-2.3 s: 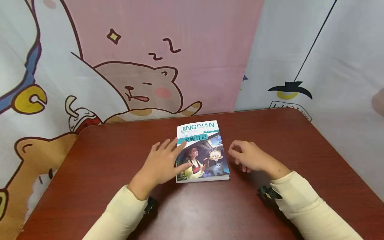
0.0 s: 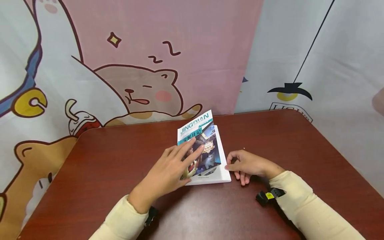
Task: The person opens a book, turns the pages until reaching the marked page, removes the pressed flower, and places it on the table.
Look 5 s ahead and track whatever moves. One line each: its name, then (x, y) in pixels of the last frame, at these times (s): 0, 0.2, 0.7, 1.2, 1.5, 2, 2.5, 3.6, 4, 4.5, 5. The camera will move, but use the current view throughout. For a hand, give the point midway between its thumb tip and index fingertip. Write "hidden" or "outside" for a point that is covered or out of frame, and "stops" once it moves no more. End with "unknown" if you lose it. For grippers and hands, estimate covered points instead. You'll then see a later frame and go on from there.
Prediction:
paperback book with teal and white cover: (202, 152) (203, 152) (205, 153) (205, 153) (199, 153) (185, 153) stops
left hand: (201, 166) (202, 167) (207, 175) (207, 167) (199, 165) (185, 169) (186, 175) (210, 174) stops

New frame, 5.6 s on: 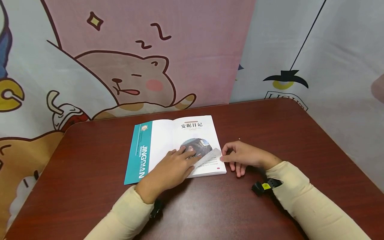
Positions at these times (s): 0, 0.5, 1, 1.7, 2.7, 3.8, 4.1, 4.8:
left hand: (203, 162) (204, 153) (199, 155) (196, 156) (191, 155) (188, 154) stops

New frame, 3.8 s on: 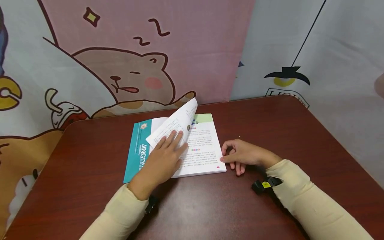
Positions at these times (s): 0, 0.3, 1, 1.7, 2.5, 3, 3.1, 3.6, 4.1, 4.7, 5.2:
left hand: (188, 153) (187, 151) (185, 151) (183, 152) (189, 154) (199, 163) stops

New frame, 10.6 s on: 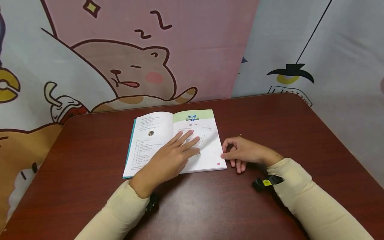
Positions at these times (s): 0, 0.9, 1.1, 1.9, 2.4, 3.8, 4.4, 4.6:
left hand: (197, 155) (195, 152) (193, 150) (189, 147) (188, 145) (182, 144) stops

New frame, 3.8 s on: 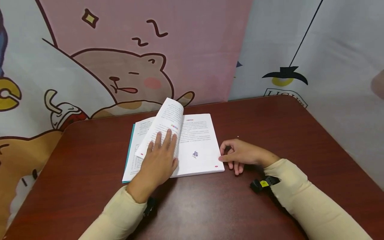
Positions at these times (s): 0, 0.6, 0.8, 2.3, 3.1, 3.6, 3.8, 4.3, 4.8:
left hand: (180, 147) (179, 148) (179, 148) (189, 156) unknown

